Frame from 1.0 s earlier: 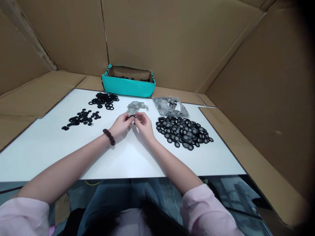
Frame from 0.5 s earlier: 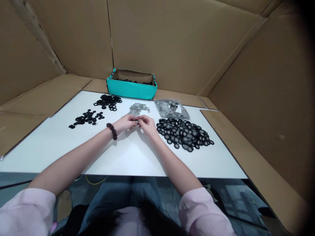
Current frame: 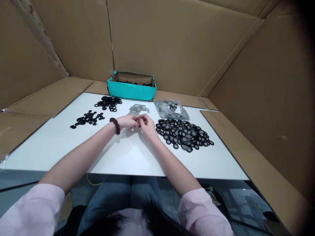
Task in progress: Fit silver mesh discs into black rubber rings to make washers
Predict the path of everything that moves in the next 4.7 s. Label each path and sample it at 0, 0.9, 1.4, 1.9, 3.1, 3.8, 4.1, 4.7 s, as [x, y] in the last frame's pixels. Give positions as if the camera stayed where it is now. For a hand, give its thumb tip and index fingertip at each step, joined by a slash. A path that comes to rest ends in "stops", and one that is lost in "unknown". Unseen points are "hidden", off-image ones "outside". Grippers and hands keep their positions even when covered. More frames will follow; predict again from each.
left hand: [141, 126]/[140, 126] [103, 107]/[100, 108] [105, 110]/[105, 107] [106, 109]/[108, 107] [106, 108]/[108, 108] [130, 115]/[133, 117] [133, 117]/[135, 119] [136, 115]/[136, 115]
right hand: [140, 119]/[138, 119] [160, 116]/[156, 116] [159, 116]/[158, 117] [149, 118]/[148, 121] [145, 120]/[144, 123] [135, 121]/[136, 120] [134, 121]/[136, 121] [136, 120]/[135, 120]

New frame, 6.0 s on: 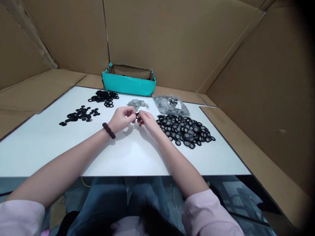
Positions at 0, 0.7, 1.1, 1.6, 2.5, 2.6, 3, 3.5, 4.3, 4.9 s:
black rubber ring: [138, 116] [137, 116] [138, 119] [144, 113] [145, 112] [145, 112] [146, 110] [145, 112] [142, 113] [142, 113]
left hand: [134, 116]/[135, 119] [137, 118]/[134, 118] [136, 121]/[134, 125] [104, 97]/[101, 104] [128, 101]/[127, 101] [133, 95]/[128, 104] [128, 92]/[128, 103] [132, 100]/[130, 107] [132, 105]/[133, 104] [130, 102]/[131, 106]
right hand: [137, 108]/[139, 117] [139, 113]/[140, 119] [138, 116]/[139, 122] [146, 110]/[145, 115] [149, 110]/[147, 114] [149, 109]/[147, 114] [149, 109]/[147, 114] [148, 109]/[147, 114] [145, 110]/[144, 116] [145, 111]/[144, 116]

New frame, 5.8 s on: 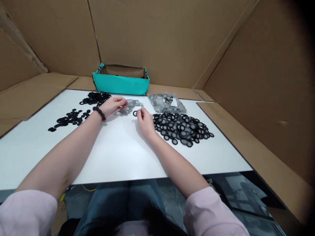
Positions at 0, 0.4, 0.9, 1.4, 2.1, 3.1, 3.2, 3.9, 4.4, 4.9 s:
black rubber ring: [135, 113] [135, 114] [135, 113] [136, 112] [130, 111] [131, 111] [131, 111] [128, 119] [128, 120] [129, 121]
silver mesh disc: hidden hidden hidden [129, 103] [129, 111] [129, 112] [129, 112] [127, 118] stops
left hand: [129, 101]/[126, 106] [126, 107]/[124, 107] [124, 105]/[124, 105] [129, 103]/[130, 103] [129, 109]/[129, 110] [125, 105]/[128, 110] [125, 105]/[127, 111] [128, 114]/[130, 116] [128, 118]/[129, 119] [128, 120]/[128, 122]
right hand: [138, 110]/[138, 116] [138, 111]/[137, 116] [138, 111]/[138, 116] [139, 110]/[137, 115] [129, 110]/[131, 113] [129, 109]/[134, 114] [129, 110]/[133, 114] [126, 119]/[129, 121] [127, 121]/[128, 121] [128, 124]/[130, 123]

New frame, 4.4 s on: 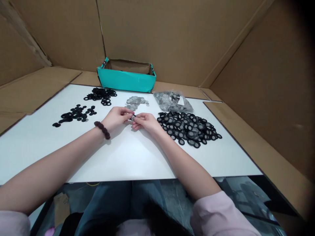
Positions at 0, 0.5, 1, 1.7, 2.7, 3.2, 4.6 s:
black rubber ring: [133, 117] [135, 118] [135, 117] [134, 115] [137, 115] [139, 113] [134, 116]
silver mesh disc: [133, 117] [134, 117] [135, 118] hidden [137, 115] [139, 113] [134, 116]
left hand: [134, 115]/[134, 116] [134, 117]/[134, 119] [137, 115]/[134, 120] [135, 117]/[136, 115] [136, 115]/[136, 112] [130, 110]/[136, 106] [121, 112]/[125, 113]
right hand: [133, 118]/[134, 118] [133, 121]/[136, 120] [135, 116]/[137, 117] [135, 117]/[136, 117] [137, 114]/[137, 114] [139, 113]/[139, 115] [134, 116]/[132, 117]

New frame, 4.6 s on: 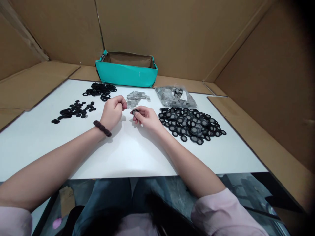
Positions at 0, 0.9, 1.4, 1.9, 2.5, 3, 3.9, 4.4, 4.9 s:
left hand: [121, 108]/[125, 109] [136, 112]/[136, 113] [136, 109]/[134, 113] [136, 108]/[135, 113] [137, 107]/[135, 111] [137, 109]/[135, 112] [136, 113]/[133, 117] [137, 114]/[136, 116] [136, 111]/[134, 115]
right hand: [134, 112]/[132, 113] [133, 114]/[136, 119] [136, 113]/[135, 117] [136, 111]/[136, 116] [137, 111]/[138, 117] [137, 111]/[137, 114] stops

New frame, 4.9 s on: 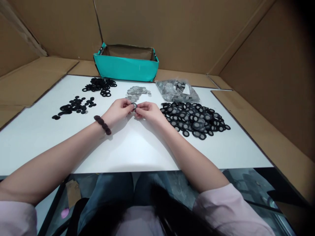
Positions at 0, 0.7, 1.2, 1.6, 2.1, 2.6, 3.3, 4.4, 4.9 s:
left hand: [136, 106]/[134, 110] [137, 107]/[136, 105] [137, 106]/[137, 104] [136, 106]/[135, 107] [136, 109]/[135, 110] [137, 108]/[135, 110] [137, 110]/[138, 109] [136, 108]/[134, 108] [138, 108]/[138, 106]

